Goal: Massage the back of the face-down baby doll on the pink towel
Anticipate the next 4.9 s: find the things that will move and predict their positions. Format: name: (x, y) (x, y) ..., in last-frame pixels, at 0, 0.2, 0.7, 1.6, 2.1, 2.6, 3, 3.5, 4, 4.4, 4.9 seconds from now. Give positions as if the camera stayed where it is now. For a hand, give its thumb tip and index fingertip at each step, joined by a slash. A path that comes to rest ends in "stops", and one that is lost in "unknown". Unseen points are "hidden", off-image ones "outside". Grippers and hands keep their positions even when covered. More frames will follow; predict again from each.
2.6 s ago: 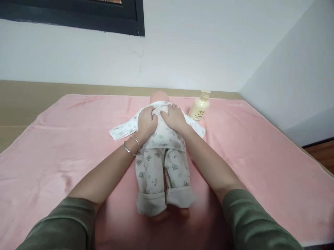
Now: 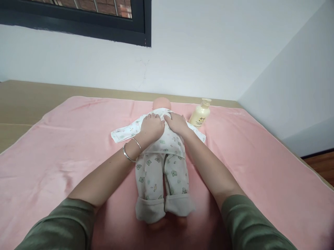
left hand: (163, 119)/(158, 119) (161, 115)/(157, 121) (160, 114)/(155, 117) (159, 116)/(158, 117) (160, 117)/(158, 118) (157, 114)/(157, 119) (161, 117)/(157, 120) (160, 120)/(158, 120) (158, 115)/(155, 118) stops

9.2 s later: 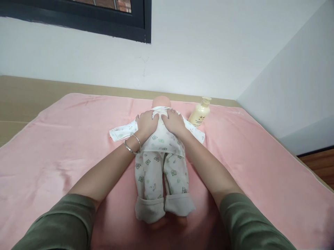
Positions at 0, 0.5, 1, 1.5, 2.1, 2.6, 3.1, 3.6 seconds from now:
left hand: (156, 114)/(157, 114) (155, 113)/(157, 116) (155, 113)/(157, 116) (155, 114)/(157, 115) (154, 113)/(157, 113) (153, 107)/(154, 102) (194, 88)/(197, 95) (197, 87)/(204, 92)
right hand: (163, 114)/(166, 110) (170, 111)/(169, 102) (162, 114)/(162, 103) (163, 114)/(162, 104) (158, 118)/(160, 111) (204, 91)/(210, 83) (203, 91)/(209, 84) (201, 94)/(198, 95)

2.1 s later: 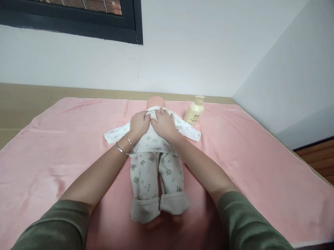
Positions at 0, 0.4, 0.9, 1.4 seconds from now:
left hand: (148, 114)/(151, 114) (146, 108)/(147, 103) (185, 87)/(189, 94) (188, 86)/(196, 91)
right hand: (152, 118)/(154, 111) (195, 89)/(201, 81) (194, 89)/(200, 83) (193, 93)/(190, 94)

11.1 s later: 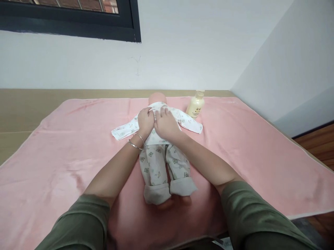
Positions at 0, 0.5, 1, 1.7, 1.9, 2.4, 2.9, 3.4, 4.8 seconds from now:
left hand: (150, 111)/(154, 109) (150, 111)/(155, 110) (158, 112)/(158, 111) (155, 110)/(155, 111) (157, 113)/(155, 113) (154, 110)/(154, 113) (157, 114)/(159, 115) (153, 110)/(155, 111) (157, 111)/(156, 113)
right hand: (157, 117)/(158, 109) (156, 118)/(156, 109) (162, 110)/(165, 109) (157, 117)/(162, 108) (162, 111)/(164, 109) (157, 118)/(158, 109) (163, 109)/(165, 109) (161, 111)/(163, 107) (161, 114)/(162, 117)

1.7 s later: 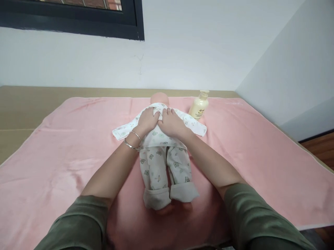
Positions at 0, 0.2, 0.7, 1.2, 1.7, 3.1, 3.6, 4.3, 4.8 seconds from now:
right hand: (159, 118)/(164, 108) (164, 112)/(166, 110) (159, 118)/(160, 110) (165, 110)/(167, 109) (163, 111)/(165, 107) (163, 115)/(164, 118) (164, 109)/(166, 108) (164, 109)/(167, 107) (164, 112)/(164, 110)

